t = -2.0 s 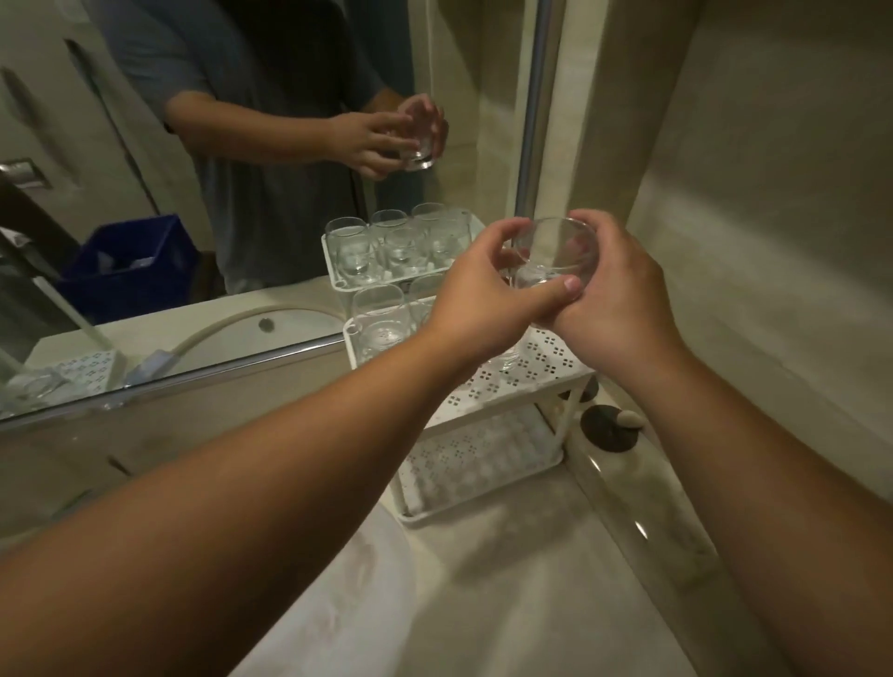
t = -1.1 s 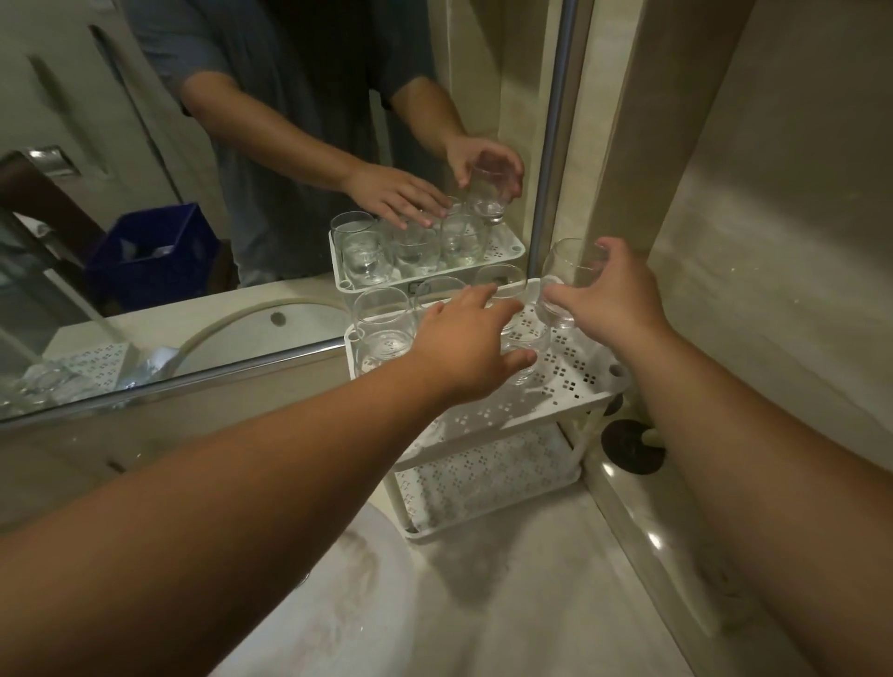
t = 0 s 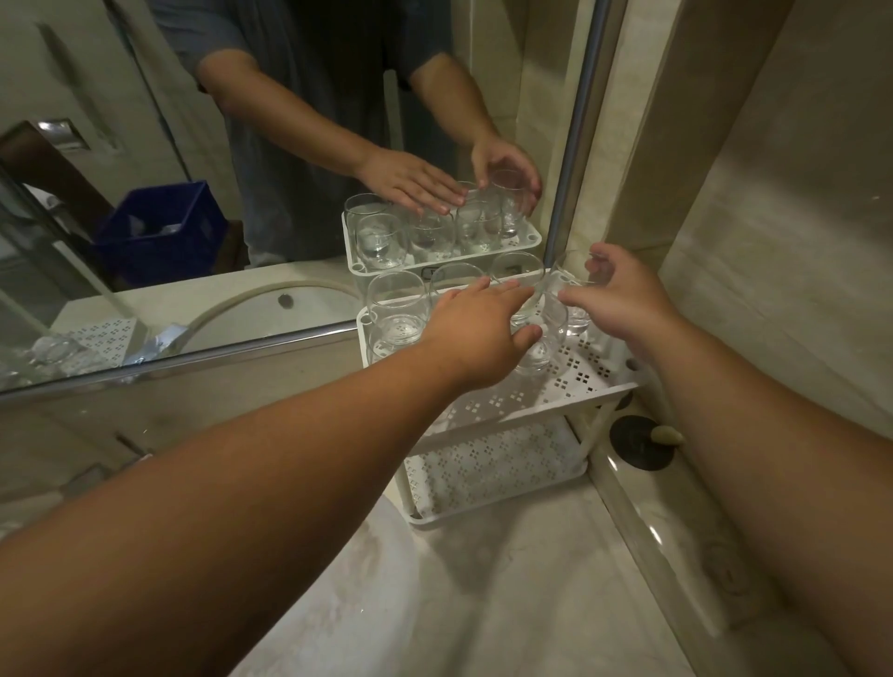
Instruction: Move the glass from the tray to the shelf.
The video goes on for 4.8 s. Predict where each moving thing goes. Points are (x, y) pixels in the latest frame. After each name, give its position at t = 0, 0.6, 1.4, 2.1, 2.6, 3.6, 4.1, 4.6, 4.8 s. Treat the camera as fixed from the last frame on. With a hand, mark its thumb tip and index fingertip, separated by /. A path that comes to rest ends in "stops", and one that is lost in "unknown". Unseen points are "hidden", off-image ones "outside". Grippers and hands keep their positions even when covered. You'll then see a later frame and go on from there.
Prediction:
left hand: (539, 323)/(529, 280) (535, 321)/(529, 278) (511, 304)/(508, 263) (152, 355)/(140, 289) outside outside outside outside outside
right hand: (555, 290)/(592, 242) (559, 312)/(576, 254) (553, 282)/(572, 228) (152, 365)/(132, 290) outside outside outside outside outside

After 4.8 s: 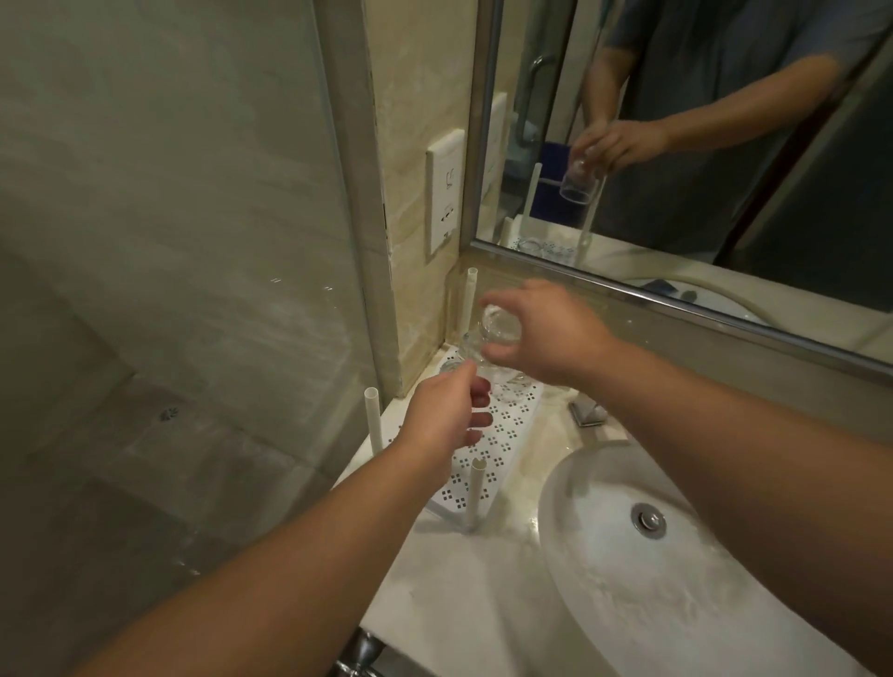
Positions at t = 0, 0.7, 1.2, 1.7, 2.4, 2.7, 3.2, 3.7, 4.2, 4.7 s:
clear drinking glass: (501, 329) (484, 325) (509, 298) (553, 299) (860, 350) outside outside outside outside outside
left hand: (472, 366)/(490, 393) (451, 274)/(527, 348) (546, 285)/(503, 272) (594, 325)/(541, 267) outside/(875, 323) outside outside outside outside outside
right hand: (479, 347)/(476, 296) (482, 343)/(472, 284) (497, 349)/(546, 306) (530, 351)/(593, 271) (818, 400)/outside outside outside outside outside outside

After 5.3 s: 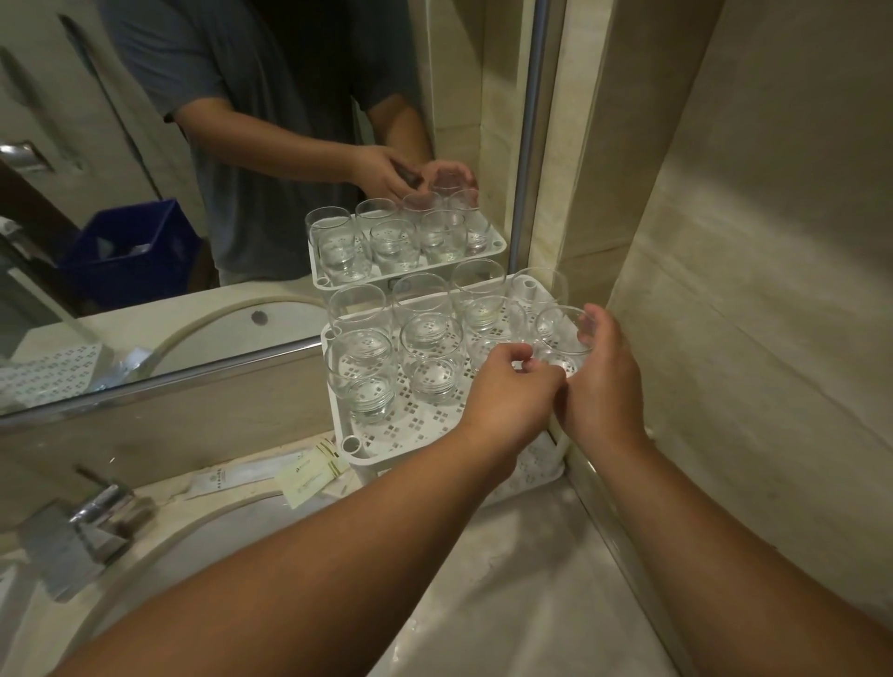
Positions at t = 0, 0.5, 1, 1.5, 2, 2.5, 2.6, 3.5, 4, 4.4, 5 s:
left hand: (554, 371)/(536, 347) (543, 377)/(530, 352) (440, 389)/(436, 362) (52, 474)/(60, 394) outside outside outside outside outside outside outside
right hand: (543, 367)/(590, 305) (536, 377)/(589, 301) (459, 389)/(515, 304) (91, 468)/(104, 343) outside outside outside outside outside outside outside

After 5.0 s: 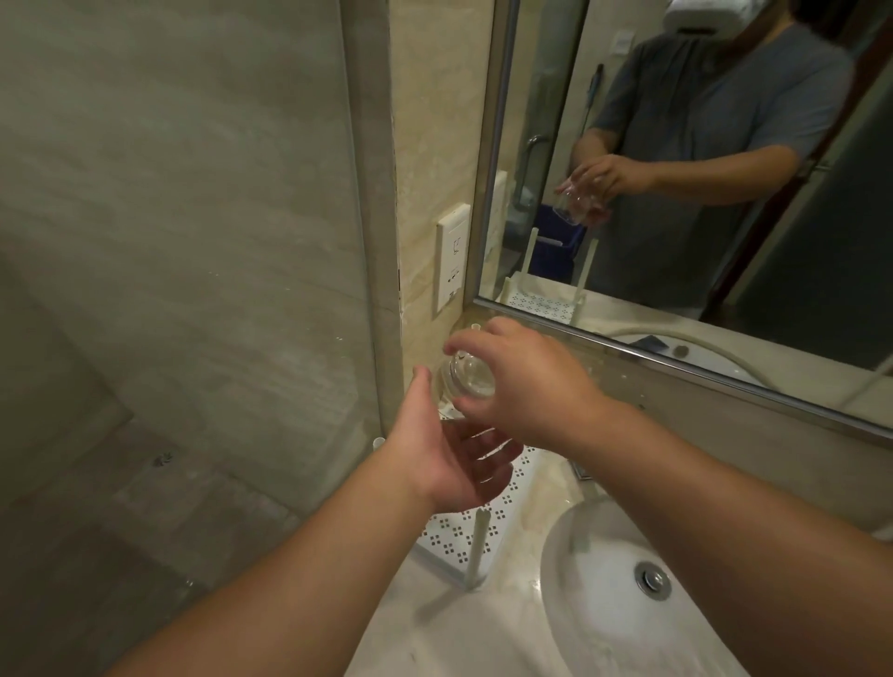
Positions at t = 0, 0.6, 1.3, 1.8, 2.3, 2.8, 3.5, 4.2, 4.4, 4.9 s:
clear drinking glass: (466, 380) (483, 349) (525, 344) (672, 395) outside outside outside outside outside outside
left hand: (430, 356)/(510, 416) (480, 304)/(516, 348) (580, 377)/(517, 303) (750, 436)/(676, 350) outside outside outside outside outside outside
right hand: (451, 394)/(442, 345) (471, 398)/(491, 333) (508, 410)/(556, 292) (654, 446)/(720, 347) outside outside outside outside outside outside

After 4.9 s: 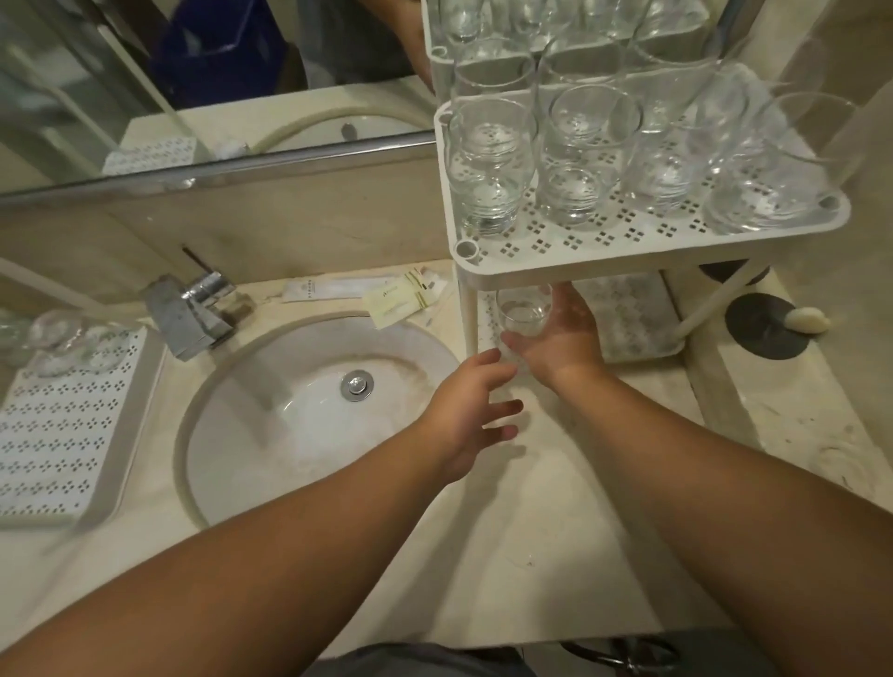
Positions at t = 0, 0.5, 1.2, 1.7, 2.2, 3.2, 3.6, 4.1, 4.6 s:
clear drinking glass: (525, 306) (504, 302) (509, 309) stops
clear drinking glass: (63, 342) (63, 342) (63, 342) (63, 342) (63, 342) (50, 341) (49, 375) outside outside
left hand: (516, 372)/(504, 352) (464, 373)/(470, 379) (407, 389)/(414, 388) (286, 399)/(293, 386) outside outside outside outside outside
right hand: (502, 329)/(542, 282) (482, 314)/(514, 279) (485, 356)/(529, 302) (378, 429)/(412, 397) (71, 433)/(88, 378) (18, 362)/(28, 322) (18, 398)/(19, 356) outside outside

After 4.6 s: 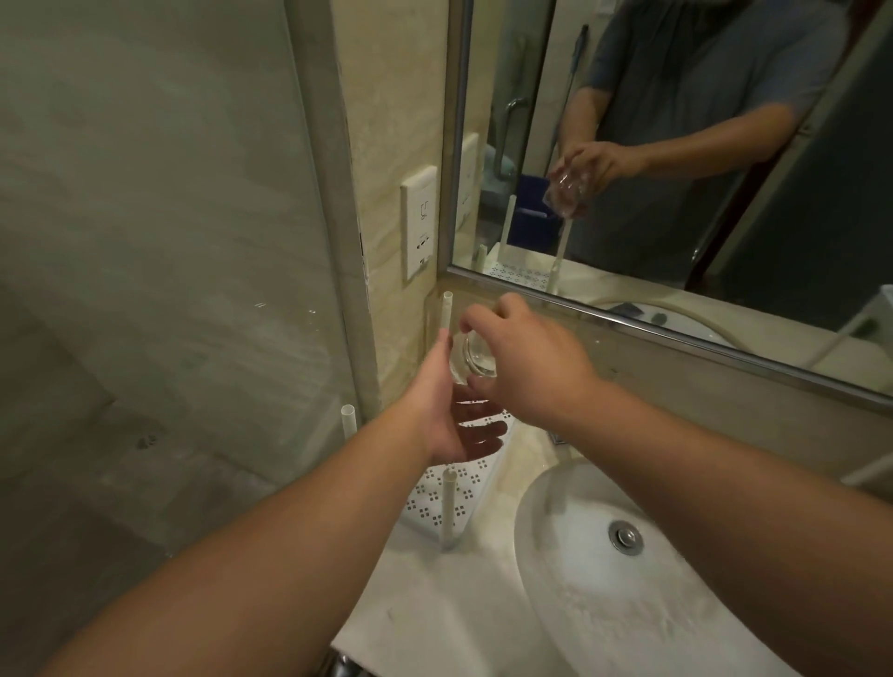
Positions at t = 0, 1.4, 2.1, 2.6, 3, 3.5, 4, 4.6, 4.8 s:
clear drinking glass: (474, 357) (646, 393) outside outside outside outside outside stops
left hand: (457, 324)/(504, 397) (676, 433)/(658, 361) outside outside outside outside outside outside outside
right hand: (470, 375)/(465, 325) (626, 435)/(692, 348) outside outside outside outside outside outside outside

